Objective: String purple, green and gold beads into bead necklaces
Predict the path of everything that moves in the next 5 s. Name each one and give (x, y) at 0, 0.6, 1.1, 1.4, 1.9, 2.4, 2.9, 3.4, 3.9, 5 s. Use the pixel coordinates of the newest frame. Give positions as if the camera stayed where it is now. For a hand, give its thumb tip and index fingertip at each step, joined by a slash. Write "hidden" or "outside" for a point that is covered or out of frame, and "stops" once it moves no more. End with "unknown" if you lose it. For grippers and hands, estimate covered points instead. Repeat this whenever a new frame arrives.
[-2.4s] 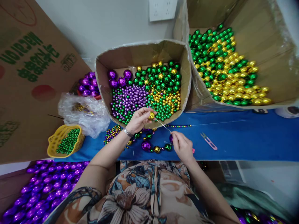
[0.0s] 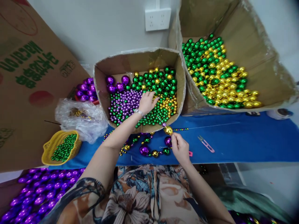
long beading needle: (163, 123) (163, 123) (160, 126) (160, 128) (158, 127) (164, 122) (167, 126) (166, 121) (161, 126) hidden
gold bead: (168, 131) (170, 130) (167, 131) (165, 133) (163, 133) (169, 135) (171, 134) (173, 134) (168, 135) hidden
small light purple bead: (164, 125) (165, 125) (161, 127) (160, 128) (158, 128) (165, 131) (168, 129) (170, 128) (164, 130) hidden
green bead: hidden (153, 113) (150, 118) (154, 122) (153, 124) (162, 125) (165, 124) (166, 122) (160, 125) hidden
left hand: (159, 99)/(157, 94) (157, 117)/(156, 108) (154, 123)/(153, 113) (157, 127)/(158, 118) (157, 128)/(154, 116) (164, 110)/(166, 109) (174, 111)/(173, 114) (156, 111)/(158, 110) (151, 113)/(153, 113) (161, 133)/(162, 132)
right hand: (173, 137)/(170, 137) (175, 136)/(172, 135) (172, 138)/(169, 135) (170, 137)/(168, 136) (168, 139)/(167, 136) (172, 140)/(173, 134) (175, 140)/(176, 134) (176, 139)/(178, 133) (172, 141)/(173, 134) (162, 139)/(158, 134)

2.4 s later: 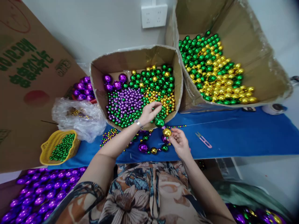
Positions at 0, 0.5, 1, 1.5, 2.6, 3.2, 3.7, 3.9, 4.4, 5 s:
long beading needle: (162, 119) (165, 123) (164, 118) (159, 123) hidden hidden hidden hidden (156, 134) (162, 128)
purple, green and gold bead necklace: (145, 145) (145, 145) (145, 145) (145, 145) (145, 146) (145, 144) (146, 145) (152, 148) (148, 146) (146, 146)
left hand: (162, 107)/(164, 106) (172, 108)/(171, 111) (154, 108)/(156, 108) (149, 111)/(151, 111) (159, 130)/(160, 129) (153, 121)/(152, 120) (152, 129)/(152, 121) (152, 135)/(156, 136) (150, 134)/(151, 134) (155, 127)/(157, 131)
right hand: (170, 137)/(171, 130) (173, 136)/(175, 131) (174, 136)/(176, 130) (170, 137)/(171, 131) (160, 135)/(156, 131) (164, 132)/(162, 129) (163, 136)/(161, 136) (162, 138)/(159, 137) (165, 141)/(164, 142) (170, 127)/(169, 126)

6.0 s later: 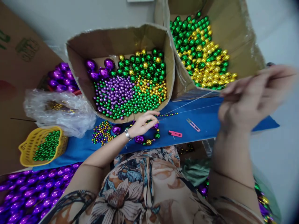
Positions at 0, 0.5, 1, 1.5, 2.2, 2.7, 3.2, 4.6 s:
left hand: (157, 120)/(158, 122) (148, 119)/(152, 117) (148, 119)/(147, 122) (146, 122)/(149, 120) (147, 125)/(150, 121) (147, 124)/(150, 122) (147, 125)/(150, 122) (149, 118)/(149, 119)
right hand: (263, 72)/(252, 73) (156, 121)/(154, 108) (150, 123)/(149, 121) (154, 122)/(152, 120) (153, 123)/(151, 122) (153, 123)/(150, 121) (153, 123)/(150, 122) (151, 119)/(150, 115)

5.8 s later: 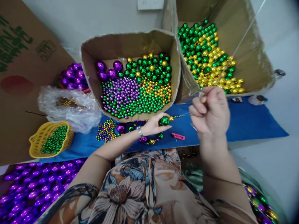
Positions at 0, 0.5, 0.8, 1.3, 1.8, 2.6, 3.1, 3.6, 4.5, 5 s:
long beading needle: (224, 70) (193, 70) (192, 77) (190, 90) (168, 100) (151, 118) (147, 109) (147, 112) (150, 116) (154, 108)
green bead: (164, 121) (172, 119) (166, 125) hidden hidden hidden hidden hidden hidden hidden
small gold bead: (171, 118) (182, 114) (174, 122) hidden hidden hidden hidden hidden hidden hidden
large purple bead: (118, 66) (118, 66) (118, 66) (118, 66) (118, 66) (110, 71) (133, 95) (133, 99) (143, 107) (160, 115)
left hand: (172, 128)/(170, 118) (172, 128)/(174, 118) (165, 131)/(166, 124) (166, 121)/(167, 112) (155, 123)/(156, 122) (121, 79)/(117, 72) (126, 86)/(137, 91) (126, 90)/(137, 94) (141, 104)/(143, 100) (147, 98)/(149, 95)
right hand: (211, 89)/(205, 94) (231, 74)/(220, 79) unknown

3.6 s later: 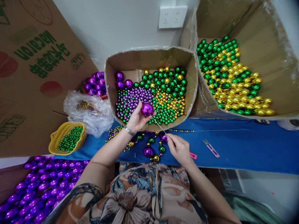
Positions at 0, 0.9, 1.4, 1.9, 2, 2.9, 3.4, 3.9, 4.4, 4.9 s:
long beading needle: (159, 125) (162, 129) (167, 121) (170, 120) (171, 120) (168, 123) (194, 115) (186, 136) (185, 130) (182, 128)
purple, green and gold bead necklace: (149, 146) (149, 146) (149, 146) (149, 146) (149, 146) (149, 146) (155, 146) (152, 151) (153, 145) (152, 146)
large purple bead: (147, 110) (157, 120) (172, 129) (175, 129) (176, 129) (175, 130) (201, 119) (187, 139) (183, 140) (183, 137)
small green bead: hidden hidden hidden hidden (162, 106) (163, 113) (191, 108) hidden hidden hidden
left hand: (141, 101)/(151, 106) (155, 117)/(157, 113) (160, 110)/(162, 107) (160, 108)/(162, 108) (163, 109)/(164, 107) (163, 113)/(166, 110) (190, 110)/(190, 103) (187, 134)/(188, 134) (187, 113)/(189, 118) (169, 84)/(172, 80)
right hand: (169, 139)/(165, 135) (169, 140)/(165, 137) (176, 139)/(173, 137) (179, 138)/(176, 136) (180, 138)/(176, 136) (180, 140)/(177, 137) (208, 130)/(204, 125) (191, 142)/(189, 140) (187, 137)/(182, 133) (188, 137)/(183, 132)

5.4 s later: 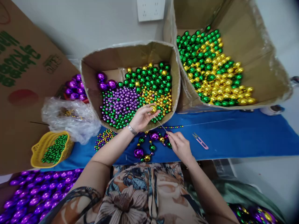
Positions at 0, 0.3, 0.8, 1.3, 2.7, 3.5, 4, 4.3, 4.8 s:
long beading needle: (162, 125) (161, 126) (160, 126) (155, 128) (153, 126) (164, 126) (165, 129) (168, 131) (173, 134)
purple, green and gold bead necklace: (142, 146) (142, 146) (142, 146) (142, 146) (142, 146) (142, 146) (143, 152) stops
gold bead: (153, 109) (151, 113) (149, 113) (147, 120) (158, 132) (166, 128) (164, 131) (166, 133) hidden
small light purple bead: hidden hidden hidden hidden (145, 116) (158, 122) hidden hidden hidden
left hand: (153, 109)/(154, 105) (151, 111)/(149, 109) (150, 112)/(146, 110) (152, 124)/(146, 118) (144, 116)/(144, 113) (160, 123)/(158, 118) (164, 129)/(165, 127) (167, 131)/(169, 131) (171, 133)/(172, 134)
right hand: (170, 137)/(166, 132) (169, 138)/(165, 133) (168, 138)/(165, 133) (163, 138)/(160, 134) (163, 138)/(161, 135) (171, 134)/(169, 130) (166, 134)/(165, 129) (169, 135)/(168, 130) (177, 132)/(174, 130)

